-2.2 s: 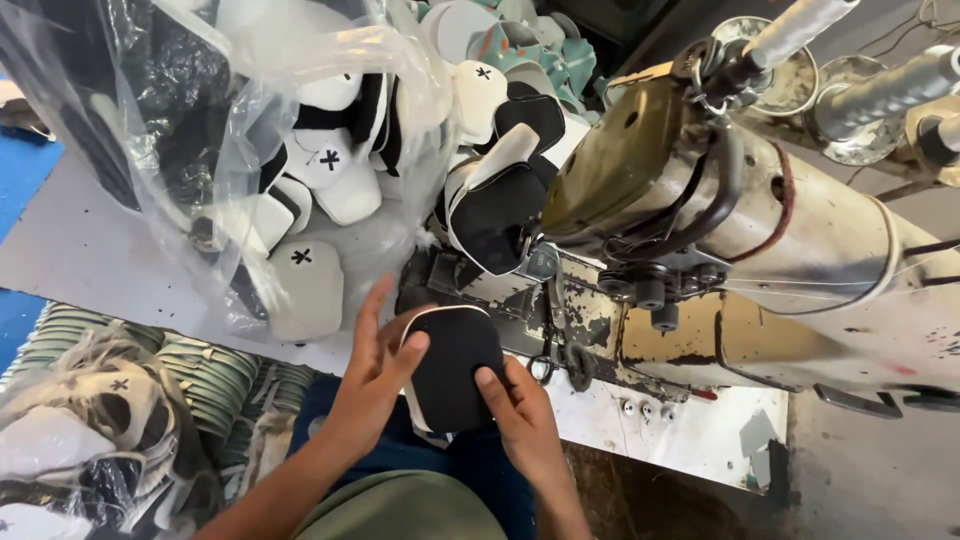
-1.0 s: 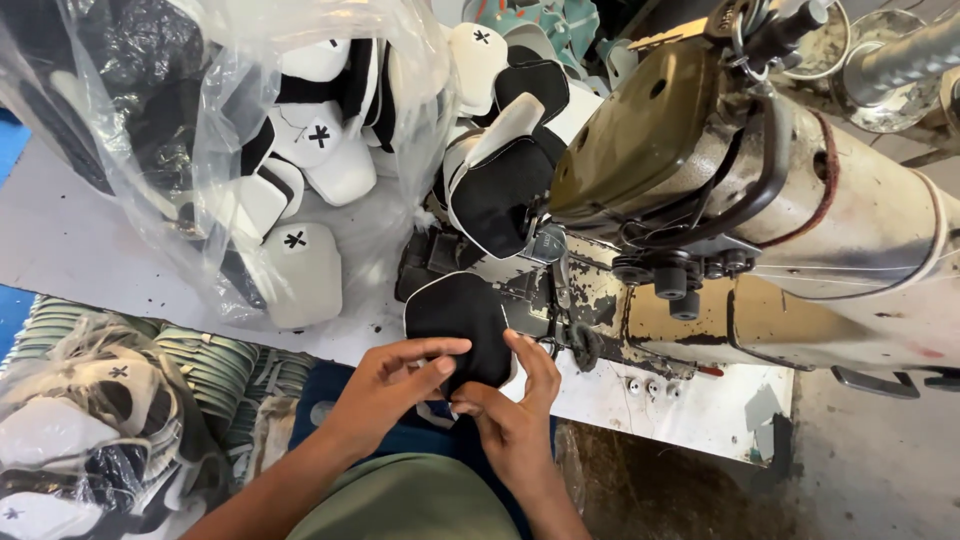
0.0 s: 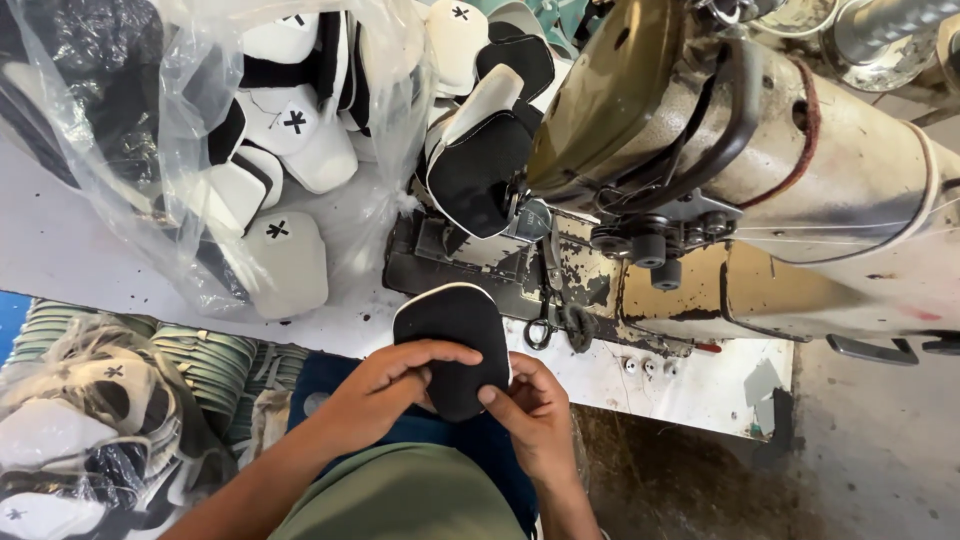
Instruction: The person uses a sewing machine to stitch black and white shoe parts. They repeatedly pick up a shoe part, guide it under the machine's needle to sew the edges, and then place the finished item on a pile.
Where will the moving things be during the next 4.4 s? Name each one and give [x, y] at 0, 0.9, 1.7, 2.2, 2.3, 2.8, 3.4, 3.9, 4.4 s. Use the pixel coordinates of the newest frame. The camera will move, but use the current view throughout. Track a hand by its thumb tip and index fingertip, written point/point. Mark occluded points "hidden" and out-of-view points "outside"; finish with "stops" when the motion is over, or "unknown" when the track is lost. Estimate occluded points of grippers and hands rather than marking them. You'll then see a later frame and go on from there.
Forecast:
black and white shoe tongue: [451, 348] [468, 310] [464, 234] [472, 201] [461, 198] [442, 214] [449, 241] [469, 182] [486, 165]
left hand: [432, 375]/[473, 356] [500, 345]/[496, 279] [471, 254]/[496, 184] [482, 228]/[505, 154] [486, 233]/[492, 157] [430, 218]/[425, 193] [474, 282]/[470, 252] [491, 222]/[491, 186] [419, 249]/[418, 217]
right hand: [486, 393]/[494, 356] [510, 276]/[520, 271] [497, 282]/[520, 283] [513, 244]/[535, 269] [515, 241]/[535, 268] [515, 237]/[541, 260] [507, 252]/[531, 263] [654, 313]/[699, 314] [712, 325]/[737, 327]

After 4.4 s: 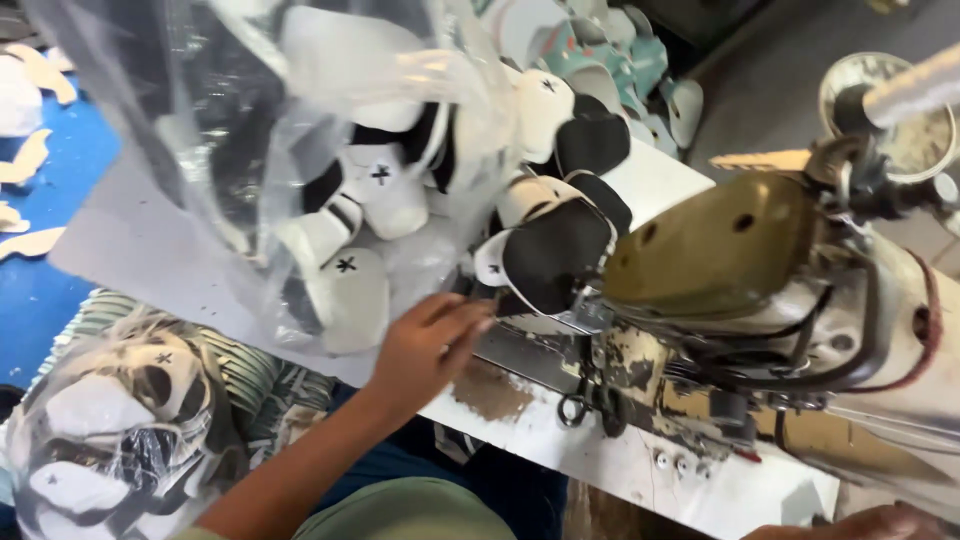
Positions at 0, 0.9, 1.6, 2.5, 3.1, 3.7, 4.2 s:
black and white shoe tongue: [353, 297] [475, 394] [474, 403] [491, 424] [531, 346] [524, 328] [525, 308]
left hand: [481, 325]/[487, 294] [417, 395]/[435, 366] [469, 428]/[485, 409] [503, 465]/[523, 431] [564, 393]/[556, 321] [546, 368]/[559, 303] [532, 346]/[562, 285]
right hand: [767, 463]/[794, 474] [516, 407]/[490, 387] [494, 456]/[510, 429] [545, 430]/[542, 411] [584, 317]/[607, 337] [582, 324]/[603, 337] [554, 365]/[580, 370]

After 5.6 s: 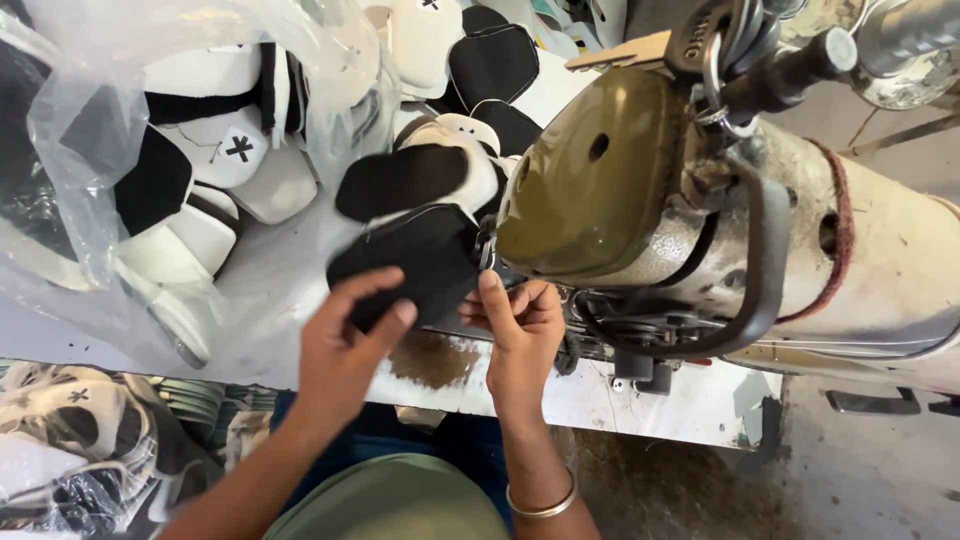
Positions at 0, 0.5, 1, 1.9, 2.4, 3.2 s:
black and white shoe tongue: [408, 267] [428, 250] [446, 227] [433, 215] stops
black and white shoe tongue: hidden hidden hidden [414, 413] [377, 372] [354, 375]
left hand: [408, 311]/[396, 278] [454, 314]/[447, 270] [398, 265]/[397, 232] [384, 422]/[397, 401] [371, 384]/[372, 347] [369, 389]/[366, 360]
right hand: [492, 281]/[515, 305] [494, 304]/[519, 317] [768, 395]/[804, 424] [478, 362]/[458, 335] [421, 412]/[409, 397] [434, 424]/[421, 425]

